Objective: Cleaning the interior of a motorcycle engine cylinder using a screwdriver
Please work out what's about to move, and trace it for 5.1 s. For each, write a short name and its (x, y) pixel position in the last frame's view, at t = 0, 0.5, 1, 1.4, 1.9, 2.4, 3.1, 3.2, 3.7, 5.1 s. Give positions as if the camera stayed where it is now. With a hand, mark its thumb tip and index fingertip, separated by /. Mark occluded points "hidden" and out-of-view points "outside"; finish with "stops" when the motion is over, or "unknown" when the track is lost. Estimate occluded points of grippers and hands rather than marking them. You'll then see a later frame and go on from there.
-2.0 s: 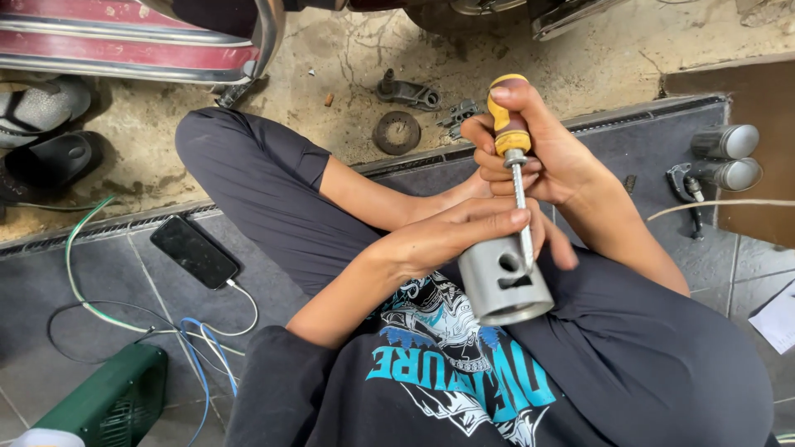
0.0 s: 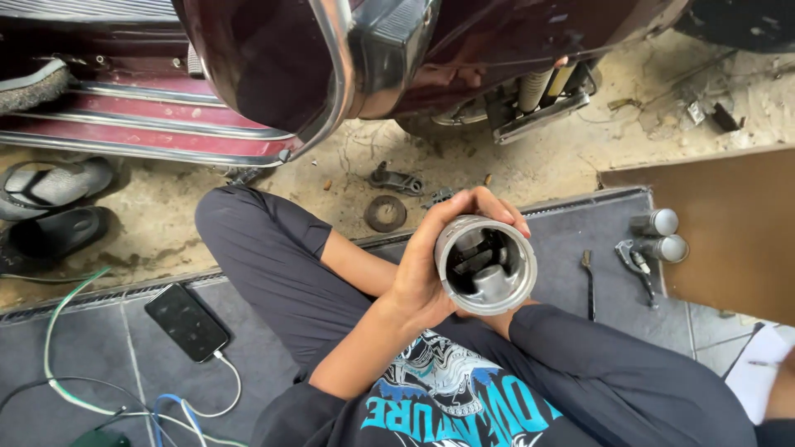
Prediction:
hollow silver metal piston: (486, 264) (458, 238) (480, 261) (480, 247) (484, 240) (485, 246) (467, 256) (466, 256) stops
screwdriver with red and yellow handle: hidden (642, 347) (589, 304) (574, 278) (588, 260) (583, 296) (556, 303) (555, 304) (555, 319) (550, 317)
left hand: (468, 197)/(501, 232) (411, 180)/(455, 208) (451, 192)/(492, 232) (458, 192)/(488, 223) (448, 236)/(465, 210) (455, 211)/(481, 223) (450, 212)/(470, 231) stops

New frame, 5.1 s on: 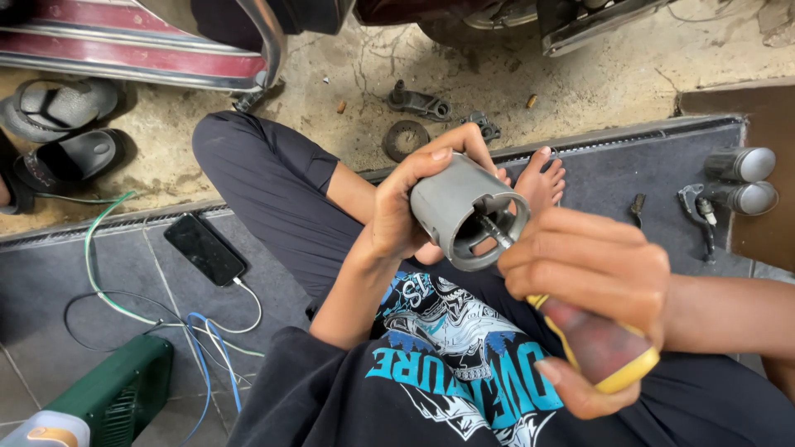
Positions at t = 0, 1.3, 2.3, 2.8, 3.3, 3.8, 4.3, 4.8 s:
hollow silver metal piston: (468, 212) (471, 231) (469, 217) (467, 216) (468, 218) (466, 219) (461, 228) (458, 215)
screwdriver with red and yellow handle: (565, 317) (580, 316) (553, 328) (564, 321) (545, 333) (551, 330) (553, 331) (548, 320)
left hand: (452, 157)/(488, 184) (466, 172)/(484, 201) (453, 159)/(472, 185) (451, 158)/(477, 187) (446, 157)/(475, 182) (444, 159)/(477, 186) (443, 170)/(473, 199) (446, 162)/(473, 188)
right hand: (542, 362)/(519, 302) (564, 367)/(539, 312) (530, 365)/(515, 309) (545, 368)/(525, 310) (513, 356)/(502, 307) (521, 373)/(506, 306) (523, 375)/(511, 316) (523, 364)/(508, 308)

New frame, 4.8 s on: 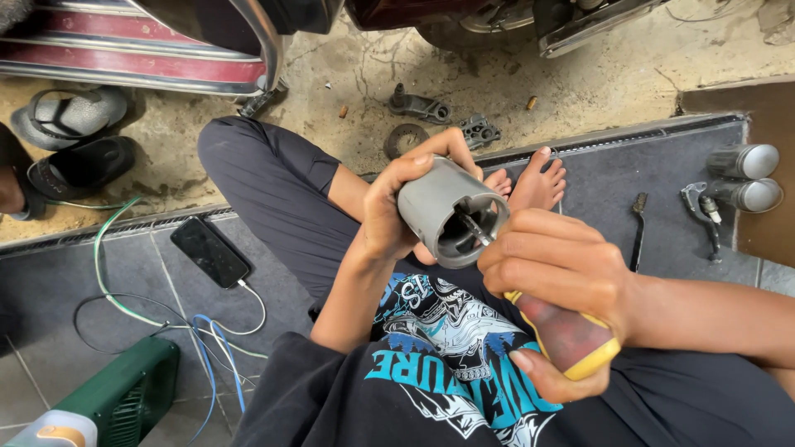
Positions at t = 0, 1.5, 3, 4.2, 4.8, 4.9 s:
screwdriver with red and yellow handle: (539, 313) (552, 294) (540, 303) stops
left hand: (438, 160)/(467, 186) (447, 169)/(460, 201) (442, 166)/(455, 197) (434, 149)/(460, 181) (434, 154)/(457, 184) (434, 157)/(456, 188)
right hand: (513, 356)/(500, 302) (531, 343)/(517, 291) (513, 349)/(504, 298) (512, 347)/(494, 289) (509, 351)/(498, 296) (513, 355)/(503, 302)

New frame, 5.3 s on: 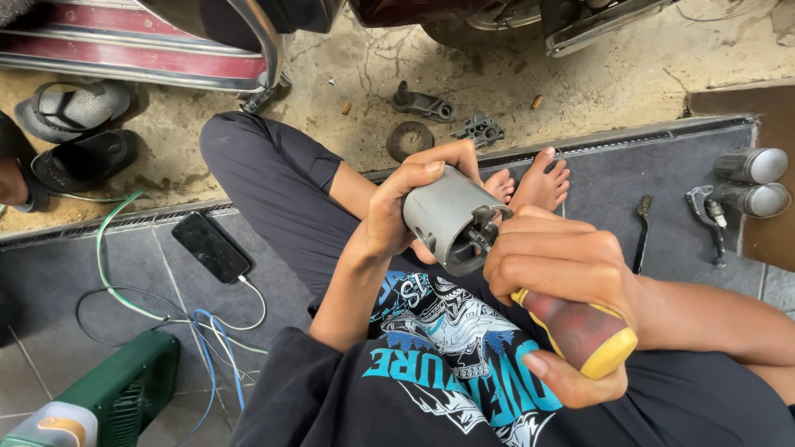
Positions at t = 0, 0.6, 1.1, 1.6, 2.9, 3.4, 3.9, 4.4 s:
hollow silver metal piston: (456, 219) (451, 217) (451, 215) (456, 217) (475, 176) (484, 193) (497, 201) (489, 207)
screwdriver with red and yellow handle: (550, 312) (541, 319) (537, 325) (546, 325) (573, 281) (572, 270) (586, 269) (579, 270)
left hand: (444, 164)/(465, 196) (436, 162)/(464, 190) (429, 164)/(458, 184) (439, 164)/(466, 191) (432, 187)/(443, 152) (450, 145)/(482, 143) (462, 155)/(490, 161) (457, 161)/(485, 168)
right hand: (526, 359)/(519, 309) (514, 365)/(503, 312) (508, 364)/(498, 309) (523, 369)/(509, 316) (550, 329)/(534, 275) (554, 319)/(530, 263) (567, 316)/(545, 267) (561, 321)/(529, 275)

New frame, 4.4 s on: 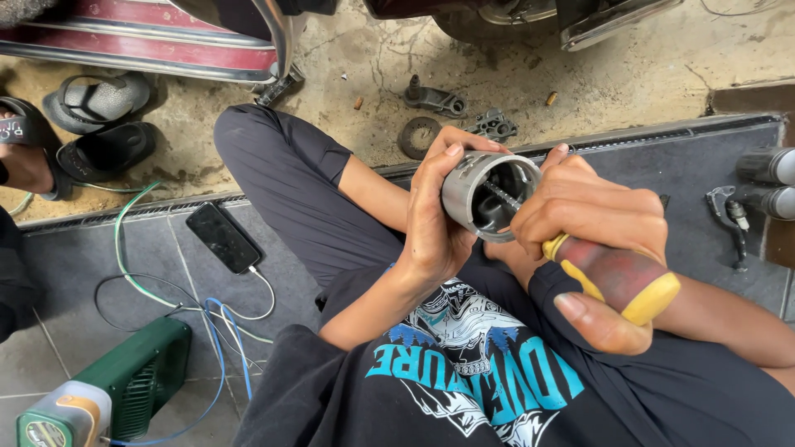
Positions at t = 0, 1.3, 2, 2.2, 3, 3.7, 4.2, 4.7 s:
hollow silver metal piston: (491, 195) (486, 189) (484, 189) (485, 188) (478, 181) stops
screwdriver with red and yellow handle: (579, 255) (564, 262) (560, 266) (557, 265) (546, 252) (535, 247) (534, 252) (544, 229)
left hand: (458, 148)/(488, 155) (455, 144)/(486, 154) (457, 143)/(486, 153) (455, 141)/(483, 151) (449, 139)/(473, 148) stops
right hand: (558, 305)/(528, 261) (535, 301)/(524, 258) (533, 310)/(519, 268) (531, 305)/(520, 257) (521, 284)/(517, 249) (520, 289)/(507, 258) (515, 293)/(504, 257) (525, 261)/(508, 230)

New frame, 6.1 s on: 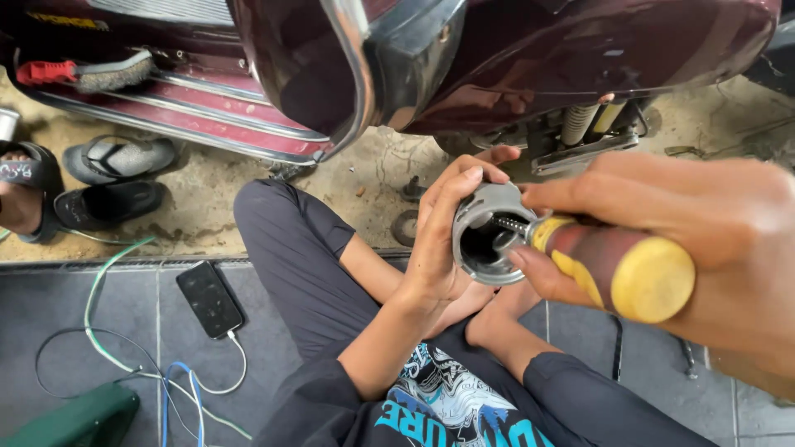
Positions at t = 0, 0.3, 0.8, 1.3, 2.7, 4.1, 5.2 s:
hollow silver metal piston: (494, 232) (488, 223) (486, 220) (480, 225) stops
screwdriver with red and yellow handle: (576, 248) (571, 256) (560, 261) (548, 262) (550, 248) stops
left hand: (480, 175)/(492, 189) (470, 167)/(485, 186) (462, 164)/(477, 188) (462, 174)/(455, 197) (466, 167)/(465, 197) (469, 174)/(458, 198) (467, 178)/(456, 200)
right hand: (523, 261)/(530, 207) (524, 258)/(534, 225) (529, 246)/(530, 232) (511, 250)/(509, 240) (512, 249)/(512, 232) stops

